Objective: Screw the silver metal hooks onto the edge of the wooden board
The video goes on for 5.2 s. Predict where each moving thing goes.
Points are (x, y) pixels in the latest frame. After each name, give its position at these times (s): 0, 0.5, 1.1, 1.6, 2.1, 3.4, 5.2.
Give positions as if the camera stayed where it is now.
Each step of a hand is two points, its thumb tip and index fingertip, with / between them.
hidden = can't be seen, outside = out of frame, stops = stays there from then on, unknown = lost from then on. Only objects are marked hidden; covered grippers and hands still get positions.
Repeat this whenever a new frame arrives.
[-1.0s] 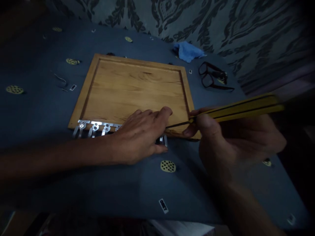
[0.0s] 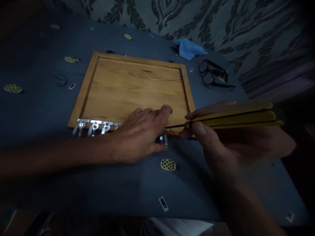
yellow and black screwdriver: (226, 119) (223, 126) (224, 117) (221, 118) (262, 116) (225, 117) (227, 124)
right hand: (182, 122)/(191, 117) (182, 129)/(186, 117) (183, 120)/(192, 119) (184, 124)/(185, 122) (221, 105)/(219, 116) (185, 113)/(198, 127) (188, 120)/(193, 136)

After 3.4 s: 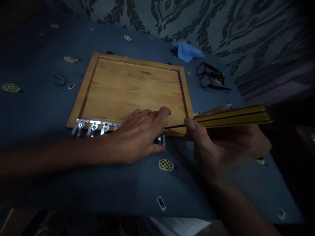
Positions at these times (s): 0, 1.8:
yellow and black screwdriver: (221, 119) (223, 126)
left hand: (161, 146)/(167, 121) (161, 148)/(166, 128)
right hand: (183, 114)/(195, 128) (186, 121)/(191, 137)

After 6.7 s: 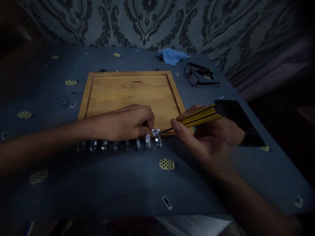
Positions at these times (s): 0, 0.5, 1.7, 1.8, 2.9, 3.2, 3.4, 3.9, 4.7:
yellow and black screwdriver: (194, 119) (195, 119) (195, 120) (196, 120) (202, 120) (205, 120) (205, 120) (193, 111) (192, 112)
left hand: (149, 130)/(149, 131) (153, 132)/(153, 134) (163, 153)/(152, 133) (162, 151)/(152, 133) (161, 147)/(152, 136) stops

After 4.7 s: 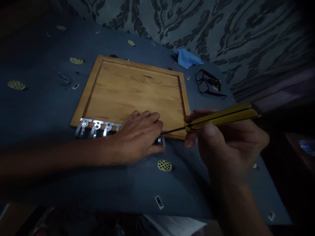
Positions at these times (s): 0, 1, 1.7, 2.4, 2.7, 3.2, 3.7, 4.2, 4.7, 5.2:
yellow and black screwdriver: (215, 119) (215, 126) (223, 119) (222, 120) (221, 121) (216, 129) (214, 131) (217, 128) (232, 121) (224, 121)
right hand: (200, 123)/(198, 114) (198, 126)/(195, 119) (208, 116)/(201, 114) (203, 119)/(203, 115) (203, 119)/(201, 115) (195, 130)/(204, 117) (188, 134)/(204, 122) (194, 129)/(206, 121) (213, 119)/(210, 117) (209, 118)/(206, 115)

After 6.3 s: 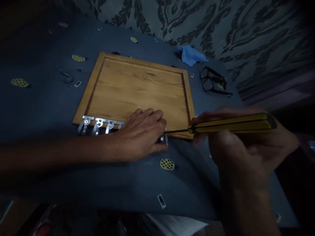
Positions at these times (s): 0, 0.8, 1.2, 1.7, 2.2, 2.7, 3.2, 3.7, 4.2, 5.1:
yellow and black screwdriver: (224, 125) (248, 120) (231, 119) (228, 121) (233, 120) (229, 121) (221, 120) (219, 126) (216, 130) (217, 129)
right hand: (203, 127)/(207, 114) (228, 114)/(224, 121) (211, 116)/(212, 120) (206, 120)/(215, 116) (211, 116)/(218, 114) (205, 118)/(216, 116) (206, 124)/(208, 108) (204, 129)/(208, 113) (196, 130)/(201, 124) (205, 129)/(206, 123)

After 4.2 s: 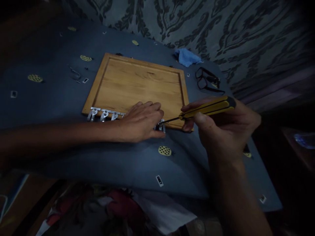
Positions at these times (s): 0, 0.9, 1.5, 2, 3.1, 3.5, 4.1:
yellow and black screwdriver: (202, 111) (202, 109) (205, 109) (214, 107) (207, 107) stops
right hand: (188, 112)/(191, 108) (194, 111)/(195, 106) (189, 111)/(197, 106) (196, 108)/(204, 105) (184, 108)/(199, 107) (188, 112)/(191, 105) (188, 111)/(192, 102)

